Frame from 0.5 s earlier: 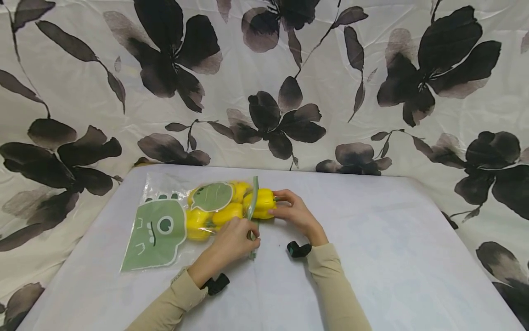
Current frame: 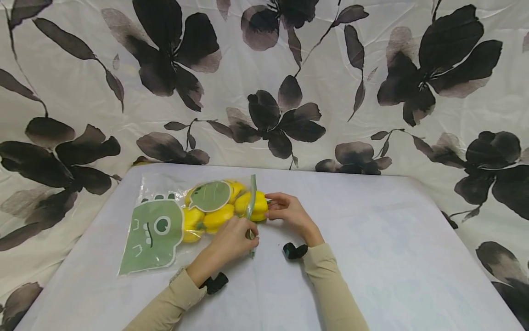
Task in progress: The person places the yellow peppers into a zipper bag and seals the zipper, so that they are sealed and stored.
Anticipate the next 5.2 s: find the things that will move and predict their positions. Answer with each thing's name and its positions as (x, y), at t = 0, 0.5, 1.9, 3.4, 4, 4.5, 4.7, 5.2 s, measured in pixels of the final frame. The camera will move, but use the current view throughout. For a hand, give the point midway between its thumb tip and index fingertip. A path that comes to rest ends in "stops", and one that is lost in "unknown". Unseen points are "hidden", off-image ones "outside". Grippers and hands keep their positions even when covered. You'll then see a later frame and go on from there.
yellow bell pepper: (251, 206) (238, 208) (224, 214) stops
left hand: (250, 237) (250, 236) (251, 237) (244, 236) (245, 242) (242, 245) stops
right hand: (258, 204) (253, 209) (246, 210) (253, 232) (253, 246) (246, 223) (246, 211) (245, 182)

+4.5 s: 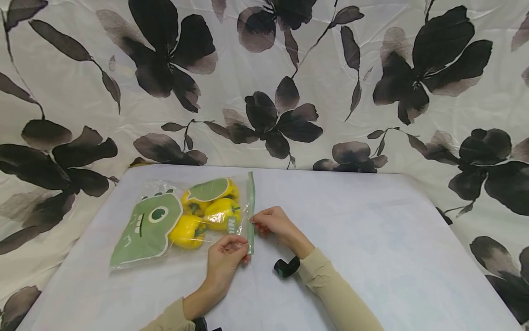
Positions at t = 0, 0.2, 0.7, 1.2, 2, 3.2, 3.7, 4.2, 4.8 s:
clear zipper bag with green dinosaur print: (186, 219) (186, 219) (185, 219) (186, 219) (186, 219) (189, 219) (193, 219) (235, 219) (269, 209)
yellow bell pepper: (222, 214) (222, 214) (222, 214) (222, 214) (222, 214) (222, 214) (224, 216) (264, 216) (295, 210)
left hand: (241, 244) (241, 245) (240, 246) (241, 246) (241, 245) (137, 208) (137, 213) (181, 210) (214, 199)
right hand: (245, 222) (244, 211) (243, 182) (246, 183) (245, 181) (241, 197) (244, 198) (280, 199) (311, 195)

